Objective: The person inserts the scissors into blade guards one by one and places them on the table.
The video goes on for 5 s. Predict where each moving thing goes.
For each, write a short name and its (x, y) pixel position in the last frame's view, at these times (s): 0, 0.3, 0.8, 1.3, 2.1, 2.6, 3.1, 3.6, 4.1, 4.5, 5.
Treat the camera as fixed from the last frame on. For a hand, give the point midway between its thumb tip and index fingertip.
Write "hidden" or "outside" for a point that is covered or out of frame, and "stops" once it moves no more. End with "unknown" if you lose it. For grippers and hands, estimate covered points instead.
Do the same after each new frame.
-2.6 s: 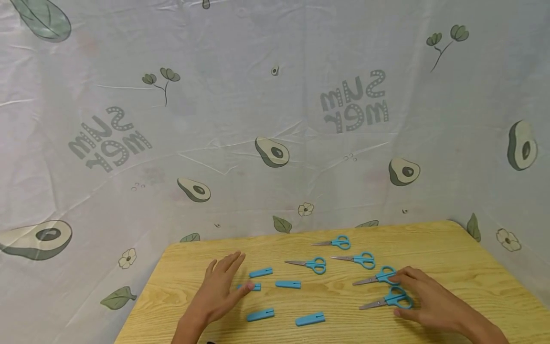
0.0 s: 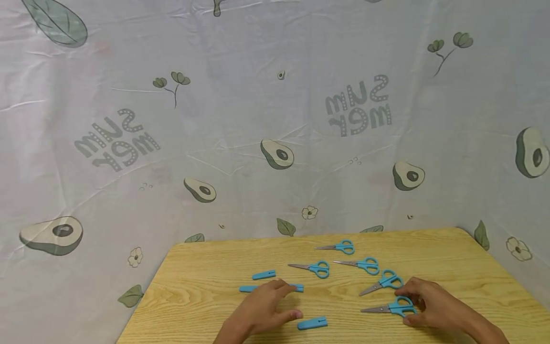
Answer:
blue-handled scissors: (391, 308) (390, 309) (391, 307) (391, 304) (389, 303) (387, 302) (385, 302) (380, 303) (372, 300) (364, 293) (354, 286)
blue blade guard: (313, 323) (313, 323) (313, 323) (313, 323) (311, 323) (311, 323) (311, 322) (312, 321) (310, 310) (306, 297) (303, 284)
left hand: (305, 300) (306, 303) (311, 311) (314, 322) (315, 327) (316, 326) (315, 326) (315, 322) (313, 310) (309, 297) (305, 284)
right hand: (405, 305) (401, 307) (401, 307) (401, 307) (398, 303) (397, 296) (394, 292) (391, 294) (382, 291) (374, 286) (363, 279)

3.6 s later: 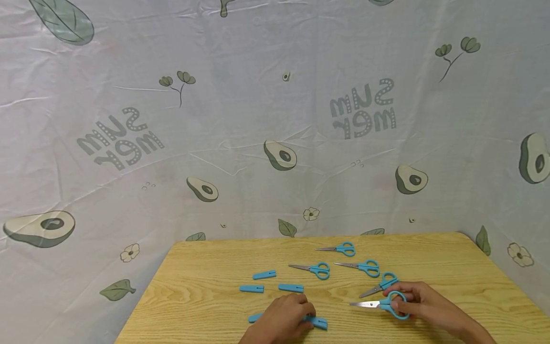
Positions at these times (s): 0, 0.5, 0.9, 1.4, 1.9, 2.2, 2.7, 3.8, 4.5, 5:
blue-handled scissors: (382, 305) (375, 302) (367, 296) (357, 289) (353, 283) (353, 282) (348, 282) (343, 280) (338, 279) (338, 280)
blue blade guard: (315, 322) (313, 311) (309, 299) (306, 286) (308, 281) (309, 280) (309, 279) (314, 277) stops
left hand: (319, 324) (317, 312) (314, 300) (310, 287) (311, 282) (312, 281) (312, 280) (316, 278) stops
right hand: (393, 297) (385, 294) (377, 289) (367, 282) (362, 276) (362, 276) (358, 273) (351, 273) stops

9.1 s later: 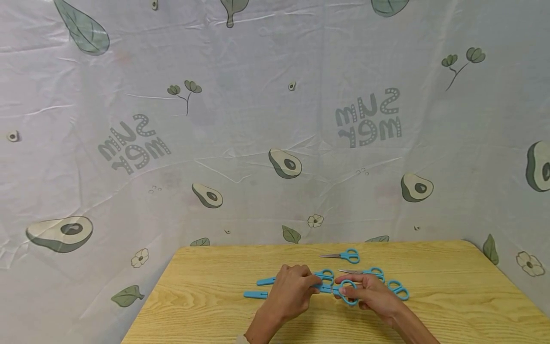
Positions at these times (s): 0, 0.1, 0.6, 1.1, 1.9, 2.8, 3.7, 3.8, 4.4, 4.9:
blue-handled scissors: (335, 290) (335, 290) (335, 288) (335, 288) (334, 304) (338, 315) (339, 320) (340, 321) (343, 326) (344, 327)
blue blade guard: (322, 289) (322, 289) (322, 287) (321, 288) (318, 303) (320, 313) (318, 322) (319, 324) (322, 328) (322, 329)
left hand: (326, 287) (326, 288) (327, 287) (327, 288) (327, 304) (325, 314) (308, 298) (305, 296) (296, 294) (286, 297)
right hand: (344, 283) (343, 283) (343, 281) (344, 281) (346, 297) (352, 307) (351, 311) (351, 312) (353, 314) (369, 310)

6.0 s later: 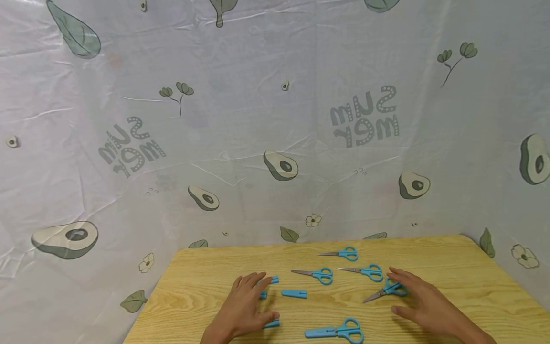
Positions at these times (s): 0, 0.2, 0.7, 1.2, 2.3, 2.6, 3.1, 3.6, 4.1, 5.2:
left hand: (281, 294) (282, 294) (275, 299) (273, 303) (272, 321) (273, 324) stops
right hand: (392, 291) (395, 287) (394, 280) (394, 281) (393, 286) (393, 287) (394, 286) (395, 288) (395, 287) (401, 294)

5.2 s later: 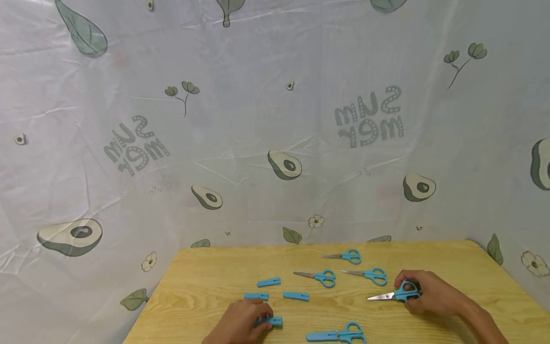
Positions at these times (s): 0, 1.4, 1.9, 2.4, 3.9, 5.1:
blue-handled scissors: (397, 295) (405, 293) (400, 292) (389, 287) (363, 271) (356, 273)
blue blade guard: (270, 321) (262, 303) (261, 301) (265, 293) (294, 273) (308, 272)
left hand: (278, 324) (267, 307) (267, 303) (272, 293) (299, 274) (313, 272)
right hand: (405, 299) (413, 286) (409, 283) (399, 277) (372, 263) (364, 264)

